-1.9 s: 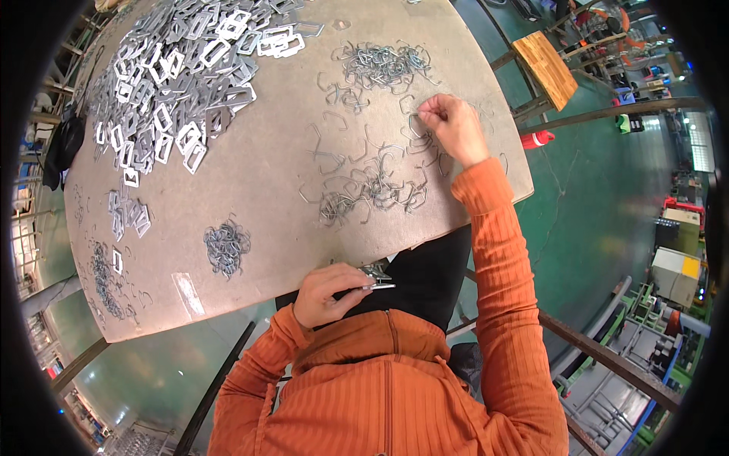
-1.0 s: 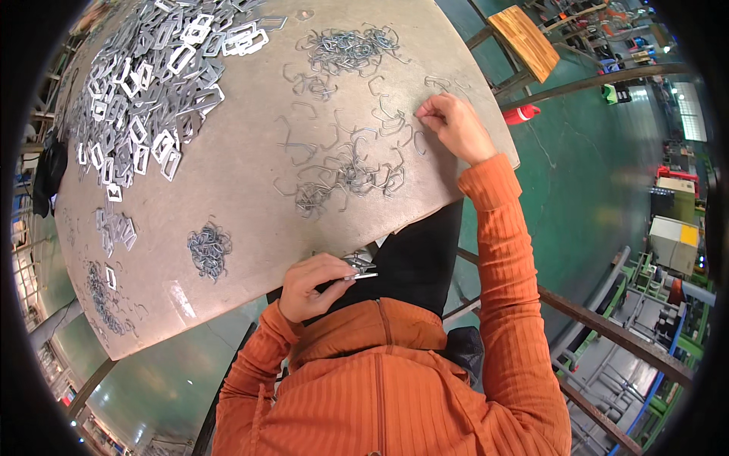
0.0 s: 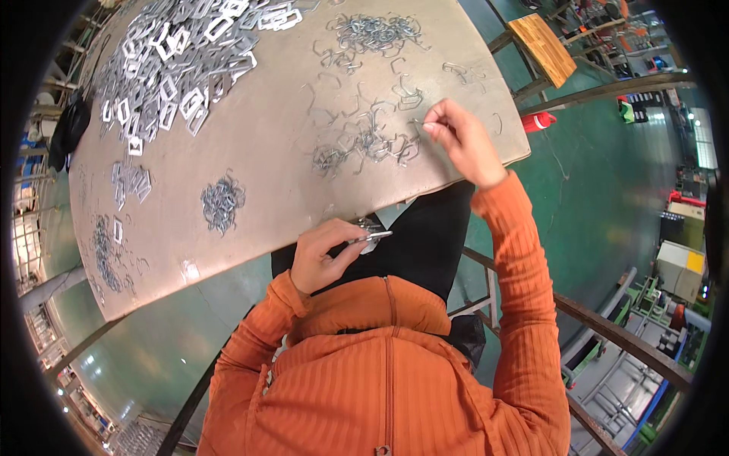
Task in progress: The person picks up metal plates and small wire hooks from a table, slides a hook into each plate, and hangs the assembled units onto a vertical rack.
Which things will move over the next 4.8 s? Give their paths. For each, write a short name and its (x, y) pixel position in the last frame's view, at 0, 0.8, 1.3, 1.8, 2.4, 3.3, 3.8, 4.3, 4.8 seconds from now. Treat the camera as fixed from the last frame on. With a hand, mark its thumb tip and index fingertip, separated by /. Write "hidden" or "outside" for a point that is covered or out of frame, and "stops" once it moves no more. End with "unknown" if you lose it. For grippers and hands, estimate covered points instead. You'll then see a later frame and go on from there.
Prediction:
chain of hooked metal plates: (371, 231) (375, 253) (365, 252) (367, 250) (383, 258) (375, 234) (383, 230) (392, 244) (383, 244)
rectangular metal plate: (197, 121) (197, 121) (250, 152) (330, 198) (366, 246) (379, 228) (385, 232) (394, 246) (386, 243)
small wire hook: (418, 124) (399, 243) (399, 250) hidden hidden hidden hidden hidden hidden
small wire hook: hidden hidden hidden hidden hidden hidden hidden (333, 76) (367, 134)
left hand: (362, 243)/(363, 234) (355, 248)/(354, 231) (240, 80)/(215, 61) (317, 193)/(331, 166) (358, 239)/(376, 212) (371, 231)/(386, 222) (380, 239)/(392, 228) (383, 250)/(395, 239) (381, 252)/(386, 239)
right hand: (426, 130)/(428, 127) (403, 255)/(421, 262) (400, 260)/(415, 269) (387, 258)/(404, 265) (390, 261)/(406, 273) (223, 337)/(214, 316) (335, 112)/(335, 89) (335, 78)/(343, 75) (376, 147)/(380, 152)

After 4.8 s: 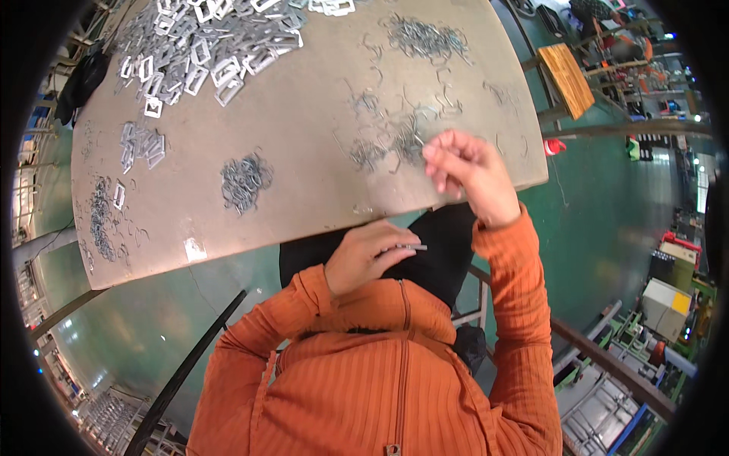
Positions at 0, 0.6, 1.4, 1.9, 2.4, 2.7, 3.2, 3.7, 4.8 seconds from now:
chain of hooked metal plates: (410, 246) (412, 250) (402, 251) (405, 244) (410, 248) (411, 237) (405, 228) stops
rectangular metal plate: (412, 246) (415, 257) (421, 265) (428, 256) hidden hidden hidden hidden hidden
rectangular metal plate: hidden hidden (227, 84) (378, 187) (417, 228) (418, 247) (408, 234) (409, 240) (409, 240)
small wire hook: (419, 137) (428, 239) (434, 256) hidden hidden hidden hidden hidden hidden
left hand: (407, 254)/(415, 242) (406, 256)/(414, 239) (228, 96)/(216, 95) (363, 199)/(360, 190) (401, 242)/(397, 234) (399, 251)/(402, 242) (391, 237)/(394, 229) stops
right hand: (427, 151)/(427, 157) (432, 252)/(428, 250) (431, 266)/(436, 263) (419, 258)/(426, 252) (420, 255)/(428, 251) (441, 238)/(446, 230) (387, 102)/(387, 95) (401, 94)/(388, 86) (373, 58)/(372, 55)

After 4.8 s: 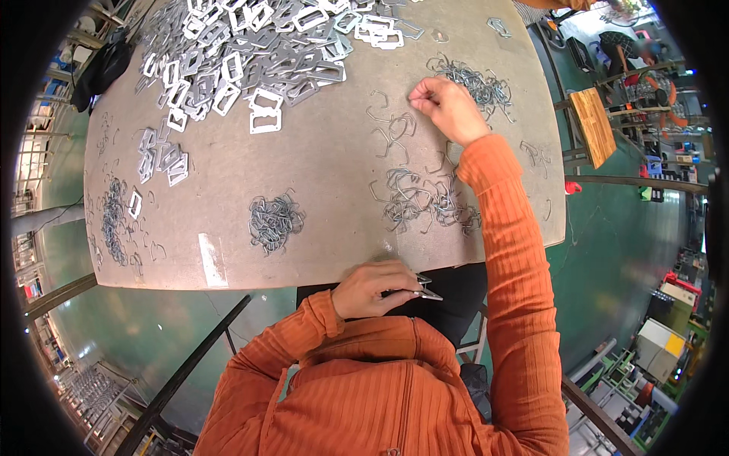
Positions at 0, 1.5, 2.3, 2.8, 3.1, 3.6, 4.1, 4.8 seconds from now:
chain of hooked metal plates: (425, 288) (441, 306) (430, 306) (442, 305) (449, 306) (442, 301) (437, 296) (431, 311)
rectangular metal plate: (427, 295) (443, 306) (441, 304) hidden hidden hidden hidden hidden
rectangular metal plate: (265, 120) (265, 120) (378, 212) (449, 297) (452, 307) (449, 311) (443, 311) (435, 313)
small wire hook: (410, 100) (460, 307) hidden hidden hidden hidden hidden hidden
left hand: (408, 294)/(415, 288) (419, 302)/(428, 291) (363, 209)/(363, 190) (436, 299)/(447, 276) (435, 311)/(451, 301) (431, 314)/(449, 306) (426, 314)/(445, 304) (422, 314)/(437, 305)
right hand: (412, 100)/(412, 96) (459, 316)/(474, 328) (443, 315)/(457, 326) (448, 312)/(462, 322) (465, 297)/(476, 290) (484, 145)/(487, 144) (453, 142)/(454, 140) (439, 166)/(443, 163)

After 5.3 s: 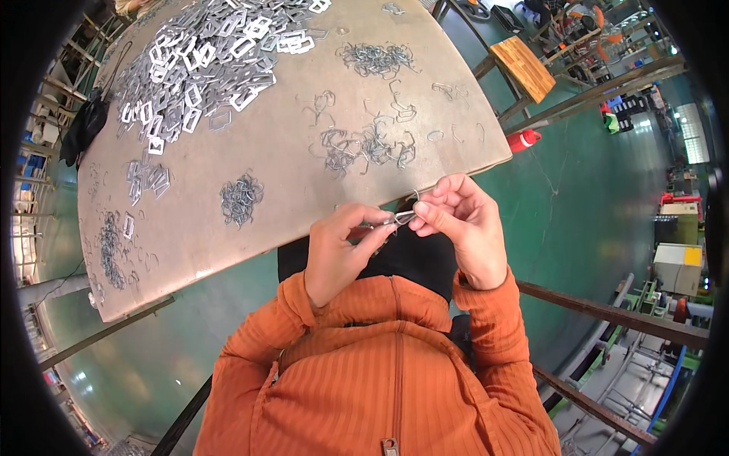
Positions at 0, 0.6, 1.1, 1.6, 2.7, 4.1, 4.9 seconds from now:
chain of hooked metal plates: (393, 220) (414, 217) (543, 214) (566, 327) (570, 445) (567, 440) (549, 421)
rectangular metal plate: (394, 219) (416, 218) (668, 238) hidden hidden hidden hidden
small wire hook: (416, 199) (439, 198) hidden hidden hidden hidden hidden
left hand: (387, 227)/(386, 216) (402, 224)/(403, 213) (380, 169)/(394, 156) (401, 153)/(416, 147) (410, 176)/(420, 171) (419, 174)/(428, 170) (541, 353)/(541, 353)
right hand: (421, 204)/(429, 190) (445, 206)/(456, 206) unknown

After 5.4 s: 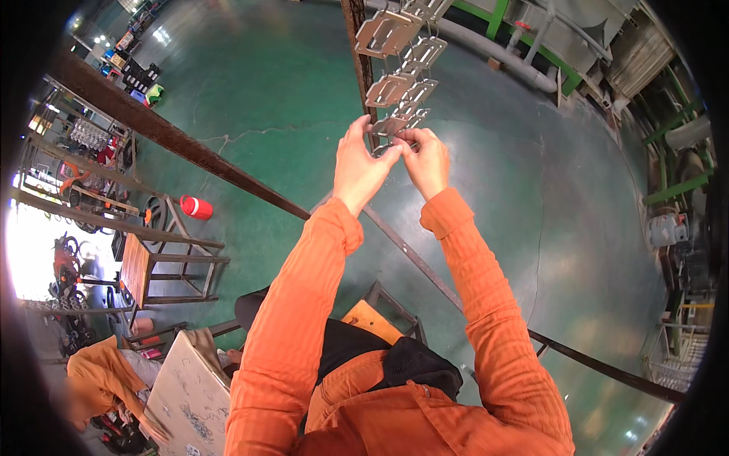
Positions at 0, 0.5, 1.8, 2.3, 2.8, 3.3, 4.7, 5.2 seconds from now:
rectangular metal plate: (387, 127) (387, 127) (339, 247) (214, 413) (242, 432) (267, 426) (244, 428) (202, 400)
small wire hook: hidden hidden (338, 222) (198, 413) (218, 415) hidden hidden hidden
small wire hook: hidden hidden hidden hidden hidden hidden (208, 427) (184, 400)
left hand: (394, 147)/(366, 118) (389, 137)/(379, 130) (344, 276)/(311, 222) (220, 417)/(204, 417) (248, 438)/(237, 437) (266, 432)/(257, 430) (248, 434)/(244, 432) (208, 401)/(204, 401)
right hand: (397, 140)/(401, 139) (398, 145)/(401, 141) (342, 235)/(343, 232) (203, 415)/(202, 412) (219, 415)/(219, 411) (191, 407)/(194, 412) (209, 425)/(205, 421) (186, 400)/(184, 394)

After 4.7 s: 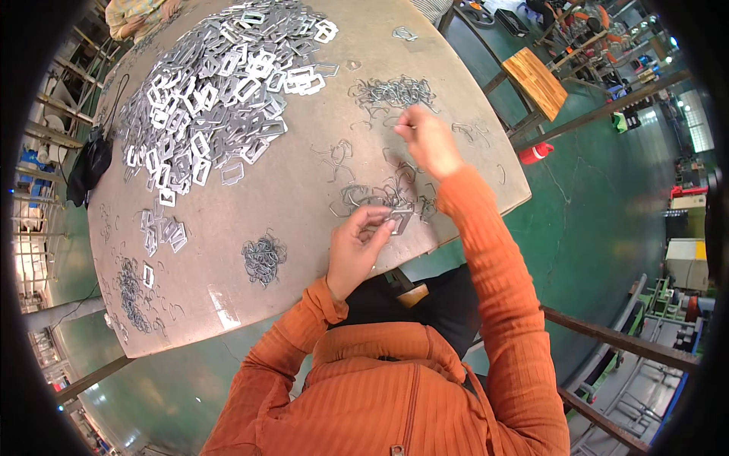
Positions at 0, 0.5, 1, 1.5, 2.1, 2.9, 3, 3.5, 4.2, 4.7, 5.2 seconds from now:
rectangular metal plate: (398, 220) (519, 269) (526, 384) (522, 429) (531, 421) stops
small wire hook: (393, 124) (542, 263) (564, 373) (527, 430) hidden hidden hidden hidden hidden hidden hidden
left hand: (390, 226)/(390, 214) (507, 269)/(509, 261) (543, 367)/(548, 363) (532, 423)/(551, 408) (542, 426)/(552, 418) (538, 427)/(552, 418) (536, 425)/(554, 417) (536, 413)/(556, 411) (537, 423)/(549, 418) stops
right hand: (399, 132)/(405, 126) (542, 270)/(547, 269) (558, 377)/(562, 378) (524, 432)/(527, 433) (531, 426)/(533, 429) stops

